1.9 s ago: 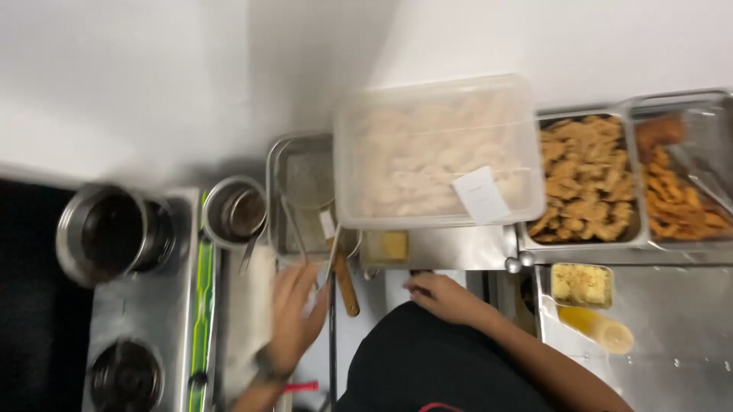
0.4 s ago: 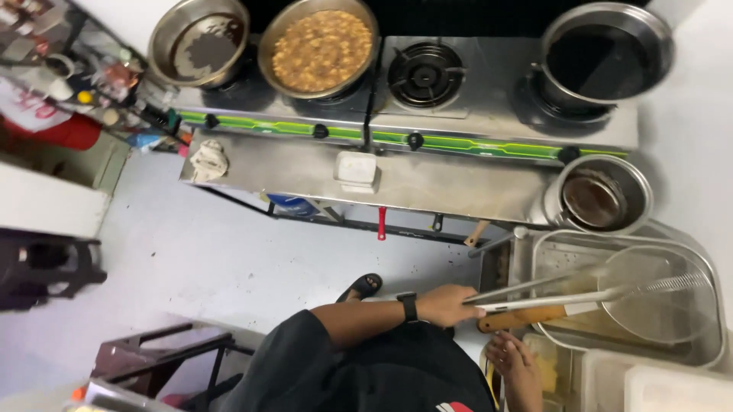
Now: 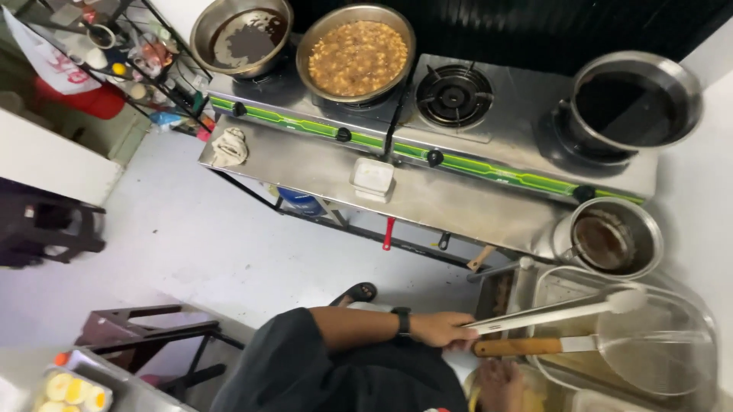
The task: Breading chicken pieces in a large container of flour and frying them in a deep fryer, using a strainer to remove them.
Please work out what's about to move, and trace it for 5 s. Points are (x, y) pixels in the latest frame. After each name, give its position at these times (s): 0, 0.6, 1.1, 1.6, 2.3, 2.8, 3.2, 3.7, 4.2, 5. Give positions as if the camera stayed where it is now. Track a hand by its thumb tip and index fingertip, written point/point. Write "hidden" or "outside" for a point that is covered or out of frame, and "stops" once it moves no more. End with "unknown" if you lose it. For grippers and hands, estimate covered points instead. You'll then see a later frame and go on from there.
long metal tongs: (550, 312) (461, 240) (295, 112) (243, 88) (261, 70) (275, 70) (274, 68) (257, 50) (267, 31) (274, 57)
wire strainer with wooden handle: (596, 342) (529, 221) (463, 101) (401, 43) (359, 86) (335, 86) (327, 80) (319, 71) (337, 51) (334, 85)
large batch of fried chicken bits: (359, 57) (359, 57) (359, 57) (359, 57) (349, 60) (346, 54) (351, 53) (346, 48) (367, 16) (360, 66)
left hand: (477, 333)/(470, 340) (405, 288)/(406, 293) (280, 182)/(289, 181) (238, 149)/(244, 149) (261, 122)/(258, 118) (275, 117)/(267, 107) (271, 110)/(266, 103) (250, 102)/(249, 99) (258, 87)/(257, 79) (270, 104)/(268, 99)

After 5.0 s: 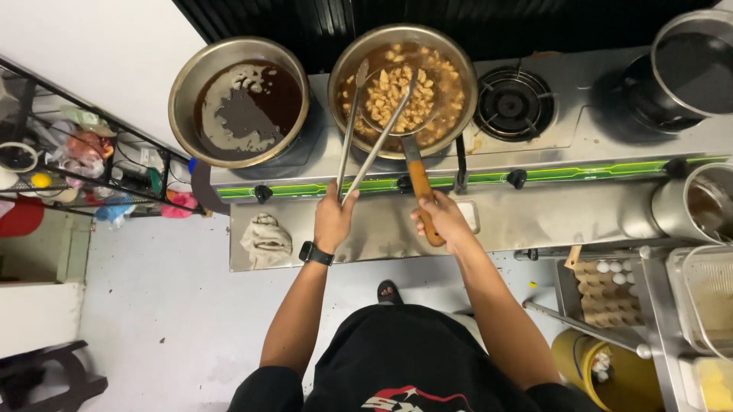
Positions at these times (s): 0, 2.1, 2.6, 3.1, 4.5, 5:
long metal tongs: (364, 140) hidden (414, 372) hidden (302, 371) (305, 380)
wire strainer with wooden handle: (408, 137) hidden hidden hidden hidden (402, 121)
large batch of fried chicken bits: (399, 98) hidden hidden hidden hidden (381, 73)

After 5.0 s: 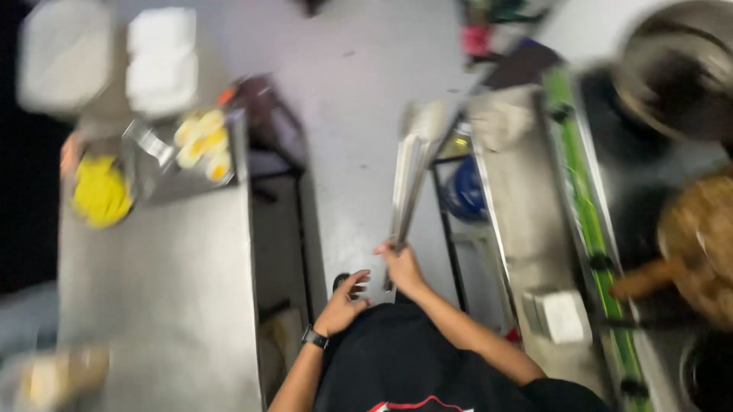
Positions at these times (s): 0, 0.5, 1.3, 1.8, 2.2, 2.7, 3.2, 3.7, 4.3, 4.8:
long metal tongs: (407, 189) (465, 192) (589, 150) (676, 170) outside outside outside outside outside outside
wire strainer with wooden handle: (681, 265) (681, 265) (729, 261) (709, 267) outside outside outside outside (730, 290) outside
large batch of fried chicken bits: (708, 227) (708, 227) outside (729, 260) outside outside outside outside outside outside
left hand: (367, 300)/(365, 276) (424, 263)/(423, 260) (531, 197)/(525, 176) (598, 184)/(596, 166) (723, 219)/(722, 183) outside (714, 234)/(712, 198) (685, 244)/(688, 211) (680, 273)/(680, 237) outside
right hand: (387, 245)/(387, 246) (459, 271)/(467, 255) (673, 289)/(668, 282) (654, 277)/(649, 273) (720, 307)/(721, 297) (715, 331)/(715, 318) (711, 336)/(710, 321) (683, 325)/(679, 313) (677, 337)/(674, 323) (714, 347)/(715, 333)

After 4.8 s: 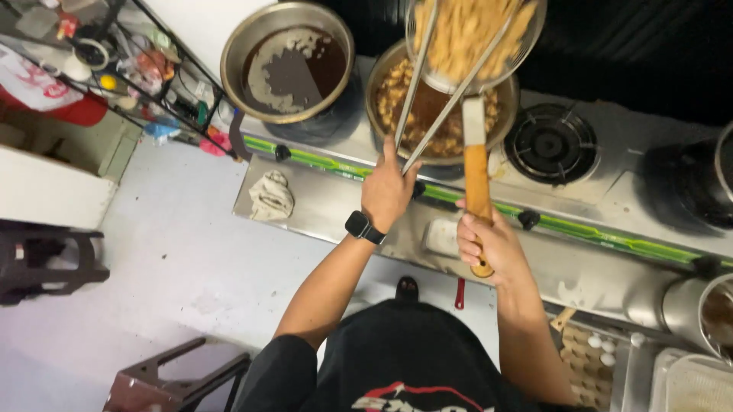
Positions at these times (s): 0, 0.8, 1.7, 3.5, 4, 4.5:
long metal tongs: (435, 87) (432, 130) (438, 81) hidden hidden hidden
wire strainer with wooden handle: (473, 98) (461, 136) (482, 94) hidden hidden hidden
large batch of fried chicken bits: (474, 37) (456, 88) (476, 25) hidden hidden hidden
left hand: (419, 163)/(390, 139) (419, 191)/(394, 172) (422, 170)/(393, 144) unknown
right hand: (465, 216)/(459, 201) (467, 227)/(460, 219) (480, 222)/(471, 205) unknown

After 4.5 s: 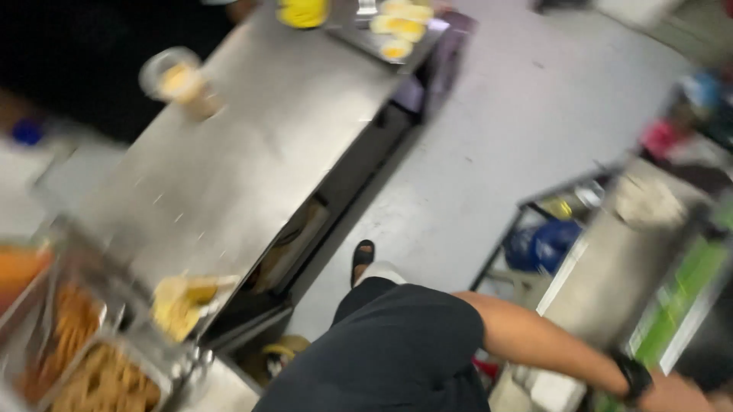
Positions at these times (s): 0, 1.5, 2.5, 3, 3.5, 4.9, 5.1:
long metal tongs: hidden outside outside (675, 379) (482, 183) (240, 114) (235, 111)
wire strainer with wooden handle: hidden outside hidden hidden hidden (292, 63) (298, 76)
large batch of fried chicken bits: hidden outside hidden hidden hidden (289, 83) (289, 83)
left hand: (688, 406)/(697, 408) outside outside/(663, 402) (645, 388)/(659, 368) (421, 254)/(427, 232) (240, 151)/(229, 148) (235, 147)/(224, 144)
right hand: (655, 392)/outside outside unknown

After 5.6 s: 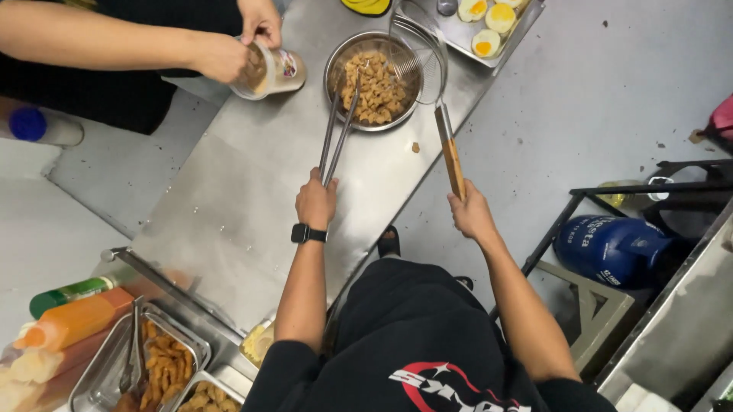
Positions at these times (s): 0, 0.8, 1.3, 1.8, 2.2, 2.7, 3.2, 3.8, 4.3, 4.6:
long metal tongs: (340, 129) (394, 190) (365, 157) (538, 163) outside outside outside outside outside outside
wire strainer with wooden handle: (441, 105) (484, 183) (488, 171) outside outside outside outside outside outside outside
left hand: (333, 182)/(318, 175) (380, 238)/(366, 227) (358, 210)/(338, 199) (486, 215)/(475, 186) (730, 381)/(729, 350) outside outside outside outside outside
right hand: (452, 198)/(456, 187) (481, 270)/(479, 264) (484, 264)/(482, 261) outside outside outside outside outside outside outside

